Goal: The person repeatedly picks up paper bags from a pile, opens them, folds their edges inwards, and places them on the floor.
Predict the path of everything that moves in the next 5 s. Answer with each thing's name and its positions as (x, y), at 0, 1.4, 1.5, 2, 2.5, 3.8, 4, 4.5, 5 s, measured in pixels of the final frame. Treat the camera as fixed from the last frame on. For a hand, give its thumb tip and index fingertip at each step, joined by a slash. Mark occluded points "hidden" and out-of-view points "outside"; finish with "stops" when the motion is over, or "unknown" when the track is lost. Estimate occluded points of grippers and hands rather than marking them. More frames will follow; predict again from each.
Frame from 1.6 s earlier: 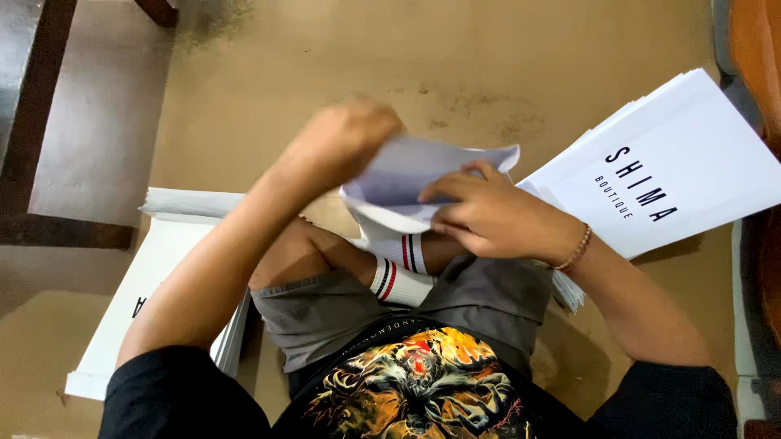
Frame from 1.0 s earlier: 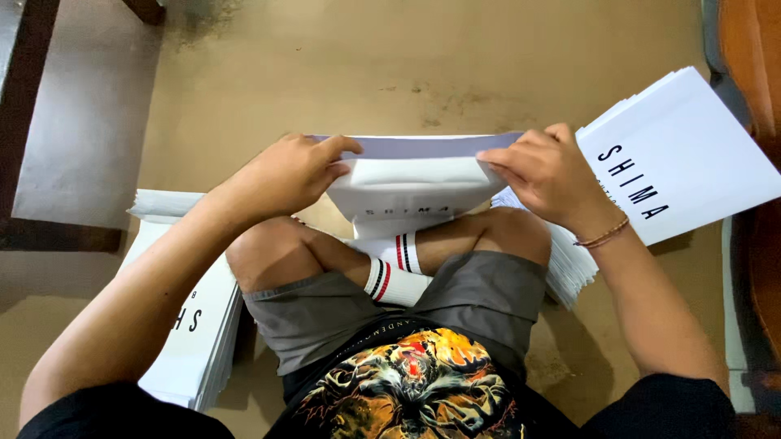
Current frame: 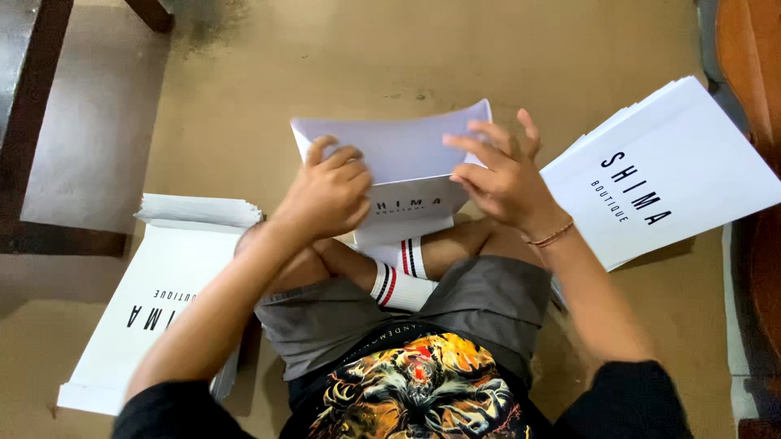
white SHIMA paper bag: (400, 177) (462, 140) (459, 143) (549, 131) (428, 144) (425, 189) (435, 188) (418, 220) (461, 191)
left hand: (368, 194)/(361, 187) (466, 192)/(424, 192) (452, 162)/(429, 105) (471, 180)/(471, 171) (402, 176)/(448, 135) (441, 221)/(402, 214) (432, 190)/(403, 131) (393, 182)/(359, 193) (318, 140)/(298, 126)
right hand: (447, 176)/(457, 173) (463, 183)/(505, 193) (505, 218)/(494, 188) (472, 177)/(486, 170) (448, 180)/(480, 191) (441, 210)/(468, 217) (446, 217)/(456, 220) (510, 153)/(504, 163) (512, 201)/(522, 170)

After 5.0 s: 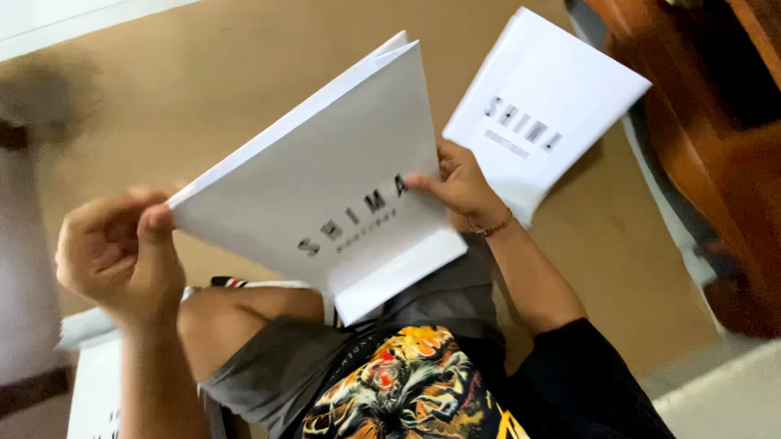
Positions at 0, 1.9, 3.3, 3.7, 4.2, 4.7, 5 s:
white SHIMA paper bag: (342, 195) (537, 98) stops
stack of white paper bags: (100, 378) (122, 426) outside (108, 438) outside (244, 188) (292, 144)
left hand: (157, 209)/(134, 202) outside outside outside outside (143, 253)/(130, 241) (225, 187)/(205, 167)

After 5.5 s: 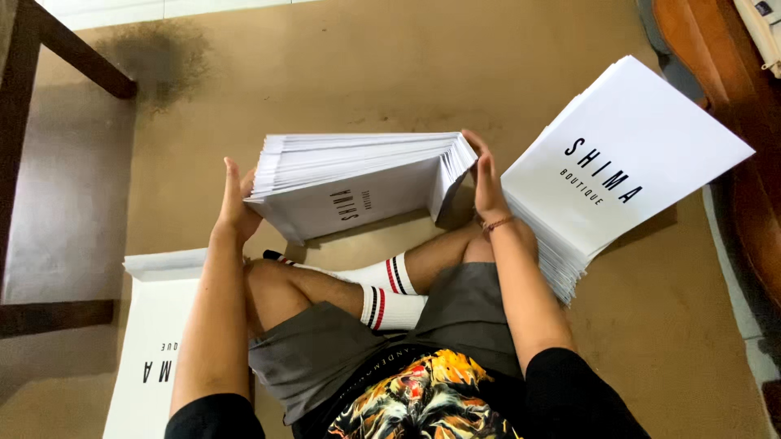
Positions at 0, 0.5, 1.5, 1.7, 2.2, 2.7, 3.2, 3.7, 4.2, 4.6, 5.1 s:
stack of white paper bags: (360, 185) (322, 192) (320, 193) (329, 191) (319, 192) (301, 143) (361, 159) (364, 155) (354, 181) stops
white SHIMA paper bag: hidden hidden hidden hidden hidden hidden hidden (364, 157) (371, 153) (373, 169) (372, 190)
left hand: (224, 157)/(276, 161) (244, 160)/(282, 161) (256, 158)/(292, 161) (247, 157)/(284, 159) (204, 169)/(255, 158) (314, 157)/(310, 154) (342, 200)/(334, 193) (329, 201)/(321, 190) (326, 216)/(325, 213) (326, 212)/(321, 198) (346, 173)/(341, 167)
right hand: (476, 156)/(461, 137) (414, 130)/(414, 132) (409, 190)/(395, 151) (402, 189)/(394, 161) (411, 182)/(398, 171) (392, 161)/(404, 154) (407, 182)/(418, 183) (413, 195)/(426, 179) (409, 126)/(417, 86) (434, 118)/(409, 92) (426, 172)/(417, 162)

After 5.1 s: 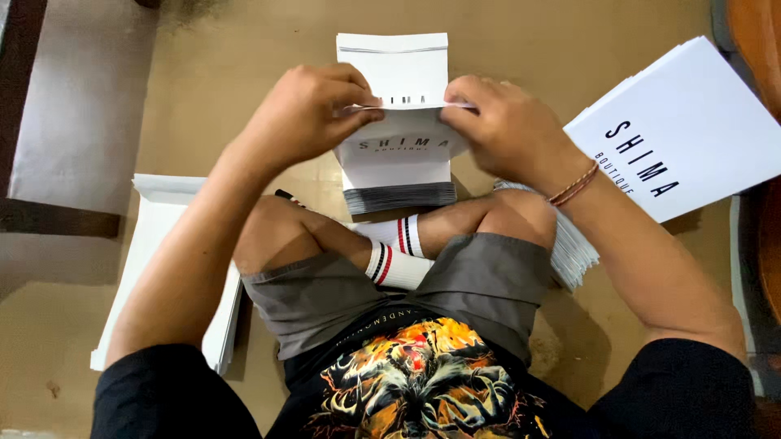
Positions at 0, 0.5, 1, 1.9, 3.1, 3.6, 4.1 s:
white SHIMA paper bag: (403, 140) (399, 133) (405, 111) (437, 92) (442, 103) (455, 92) (453, 114)
left hand: (379, 117)/(374, 109) (406, 146)/(415, 124) (322, 118)/(352, 113) (373, 117)/(363, 133) (419, 137)/(427, 127) (447, 123)/(421, 58) (379, 94)/(382, 95)
right hand: (463, 129)/(456, 117) (441, 159)/(450, 156) (495, 119)/(507, 123) (424, 131)/(399, 123) (485, 147)/(482, 136) (463, 140)/(483, 145) (511, 114)/(539, 128)

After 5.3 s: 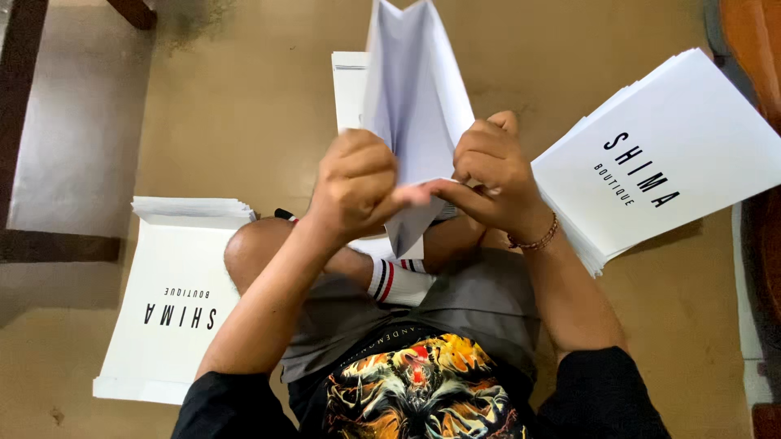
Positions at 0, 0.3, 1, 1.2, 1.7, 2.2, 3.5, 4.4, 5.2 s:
white SHIMA paper bag: (417, 122) (453, 159) (538, 203) (553, 194) (681, 170) (643, 179) stops
white SHIMA paper bag: (351, 100) (351, 100) (351, 100) (351, 100) (351, 100) (420, 141) (400, 171) (396, 150) (353, 122)
left hand: (430, 192)/(379, 195) (398, 172)/(382, 129) (353, 168)/(333, 169) (350, 157)/(337, 112) (354, 171)/(321, 158) (329, 187)/(331, 179) (376, 145)/(373, 129) (354, 177)/(352, 139) (374, 153)/(387, 152)
right hand: (419, 180)/(464, 188) (428, 193)/(425, 192) (525, 194)/(558, 172) (542, 164)/(557, 155) (724, 194)/(760, 183) (541, 172)/(559, 146) (433, 199)/(435, 200) (464, 158)/(471, 139) (413, 155)/(440, 137)

